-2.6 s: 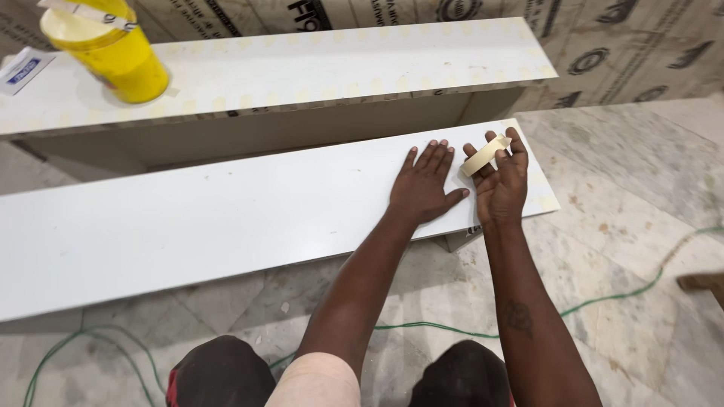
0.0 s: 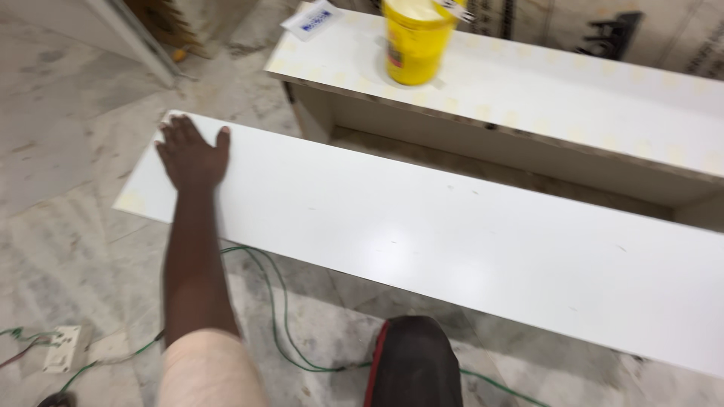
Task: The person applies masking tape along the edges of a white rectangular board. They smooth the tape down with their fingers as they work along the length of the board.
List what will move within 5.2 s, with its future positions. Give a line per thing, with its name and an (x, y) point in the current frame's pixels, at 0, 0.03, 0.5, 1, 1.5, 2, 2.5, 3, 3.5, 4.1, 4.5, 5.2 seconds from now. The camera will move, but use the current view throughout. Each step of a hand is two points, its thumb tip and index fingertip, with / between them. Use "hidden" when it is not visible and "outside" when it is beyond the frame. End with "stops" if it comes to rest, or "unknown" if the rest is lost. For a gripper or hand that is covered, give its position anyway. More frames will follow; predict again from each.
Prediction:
masking tape roll: hidden hidden outside outside outside outside outside outside outside outside outside (719, 351)
left hand: (230, 129)/(183, 113) (234, 129)/(186, 111) (538, 253)/(523, 191) (717, 311)/(710, 272) outside/(723, 350) (711, 373)/(721, 349) (572, 289)/(623, 270) (591, 286)/(629, 266) outside outside outside outside

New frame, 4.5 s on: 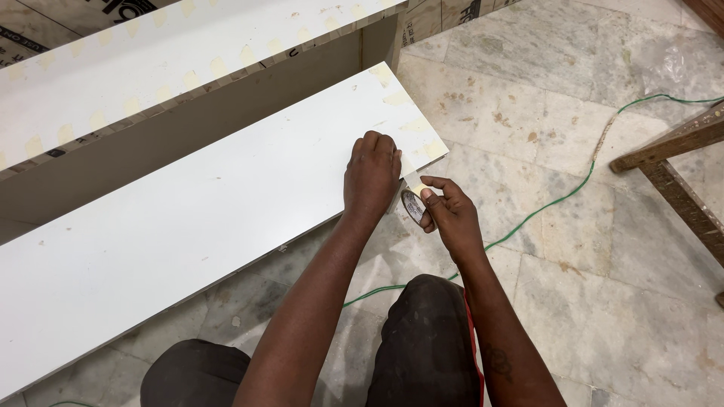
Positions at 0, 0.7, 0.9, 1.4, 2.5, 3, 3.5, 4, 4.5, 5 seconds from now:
masking tape roll: (416, 203) (406, 220) (397, 222) hidden (410, 255) (403, 242) (389, 250) (381, 253) hidden hidden
left hand: (399, 155)/(390, 154) (405, 156)/(384, 151) (410, 166)/(393, 153) (404, 173)/(401, 171) (422, 216)/(405, 192) (405, 215)/(397, 214) (372, 181)/(365, 182) (373, 190)/(357, 155) (379, 210)/(371, 188) (381, 203)/(378, 198)
right hand: (425, 189)/(420, 182) (416, 198)/(409, 199) (408, 196)/(401, 203) (394, 181)/(386, 176) (404, 244)/(401, 229) (399, 233)/(406, 201) (395, 227)/(388, 221) (387, 227)/(382, 227) (378, 218)/(375, 224) (375, 200)/(368, 201)

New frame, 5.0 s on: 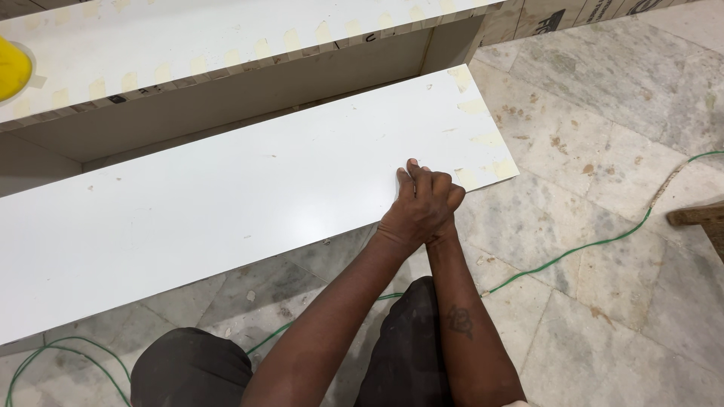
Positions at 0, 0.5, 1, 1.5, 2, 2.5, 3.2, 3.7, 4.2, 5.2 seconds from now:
masking tape roll: hidden hidden (437, 221) (424, 251) (419, 245) (416, 243) (401, 246) hidden hidden (400, 282)
left hand: (436, 193)/(436, 187) (428, 178)/(438, 167) (427, 218)/(409, 178) (425, 235)/(416, 215) (418, 213)/(411, 214) (410, 193)/(405, 192) (406, 179)/(387, 158) (411, 199)/(405, 188) (407, 186)/(407, 185) (397, 260)/(390, 250)
right hand: (421, 188)/(413, 189) (426, 208)/(415, 203) (461, 214)/(444, 197) (428, 241)/(424, 218) (420, 241)/(440, 209) (419, 223)/(428, 212) (411, 229)/(404, 230) (407, 204)/(403, 194) (399, 189)/(391, 189) (400, 275)/(398, 241)

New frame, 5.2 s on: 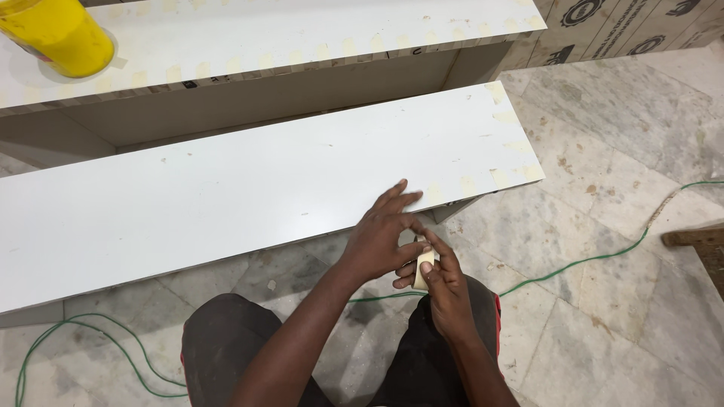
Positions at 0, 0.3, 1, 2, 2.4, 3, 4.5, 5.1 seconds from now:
masking tape roll: (424, 268) (420, 246) (414, 246) hidden hidden hidden (423, 210) (388, 283)
left hand: (424, 246)/(416, 237) (417, 214)/(409, 214) (414, 196)/(406, 181) (404, 195)/(400, 192) (405, 194)/(402, 189) (405, 195)/(401, 195) (407, 234)/(409, 187) (395, 264)/(386, 264)
right hand: (426, 261)/(423, 231) (426, 238)/(441, 214) (416, 225)/(423, 220) (397, 193)/(393, 184) (406, 211)/(404, 196) (403, 191)/(394, 185) (447, 198)/(437, 184) (386, 283)/(407, 237)

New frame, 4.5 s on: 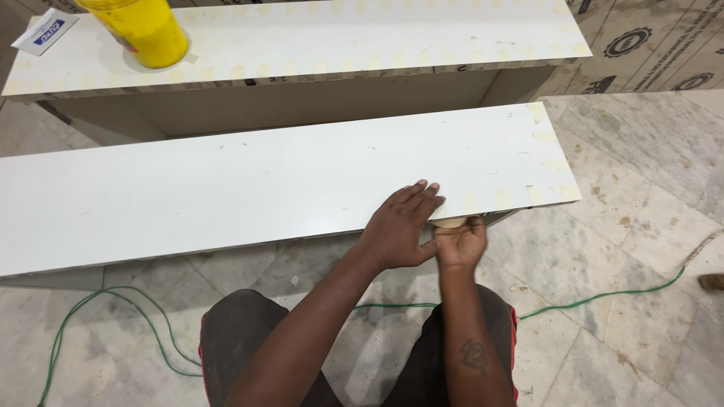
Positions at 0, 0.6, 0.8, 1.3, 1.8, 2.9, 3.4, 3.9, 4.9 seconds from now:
masking tape roll: (449, 222) (410, 288) (409, 278) (399, 268) (392, 266) hidden (415, 235) (404, 268) (369, 262)
left hand: (432, 241)/(437, 196) (418, 269)/(410, 269) (416, 247)/(405, 249) (408, 205)/(400, 205) (404, 198)/(401, 173) (411, 208)/(411, 212) (397, 239)/(406, 205) (406, 242)/(402, 214) (368, 205)/(363, 206)
right hand: (474, 211)/(465, 197) (409, 287)/(432, 244) (409, 274)/(432, 247) (408, 253)/(408, 241) (402, 249)/(393, 250) (400, 198)/(394, 209) (434, 217)/(419, 206) (408, 257)/(405, 240) (370, 248)/(383, 234)

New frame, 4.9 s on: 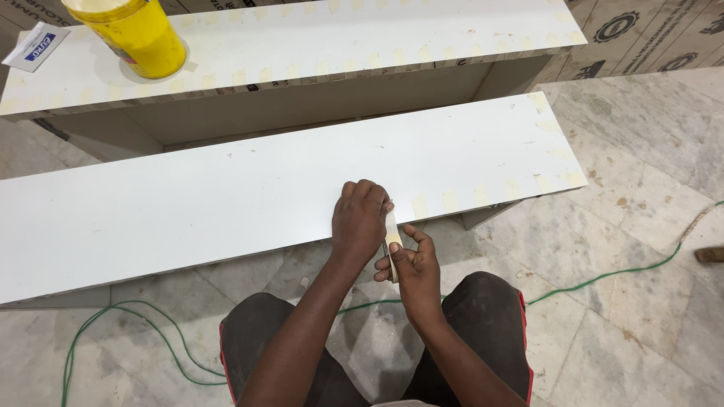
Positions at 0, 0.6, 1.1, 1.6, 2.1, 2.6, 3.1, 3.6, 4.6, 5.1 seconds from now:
masking tape roll: (393, 258) (380, 260) (377, 261) (381, 245) (385, 246) (389, 246) (393, 247) (381, 251) (362, 284) (362, 278)
left hand: (388, 203)/(383, 204) (380, 194)/(374, 164) (387, 235)/(380, 205) (380, 229)/(380, 205) (385, 216)/(383, 213) (387, 219)/(383, 217) (382, 220)/(386, 209) (382, 247)/(380, 216) (359, 219)/(355, 221) (360, 219)/(350, 203)
right hand: (394, 244)/(403, 230) (382, 242)/(381, 233) (381, 241)/(373, 242) (383, 234)/(377, 235) (391, 219)/(388, 215) (386, 220)/(383, 220) (406, 223)/(393, 217) (392, 236)/(380, 224) (365, 269)/(364, 254) (362, 261)/(356, 253)

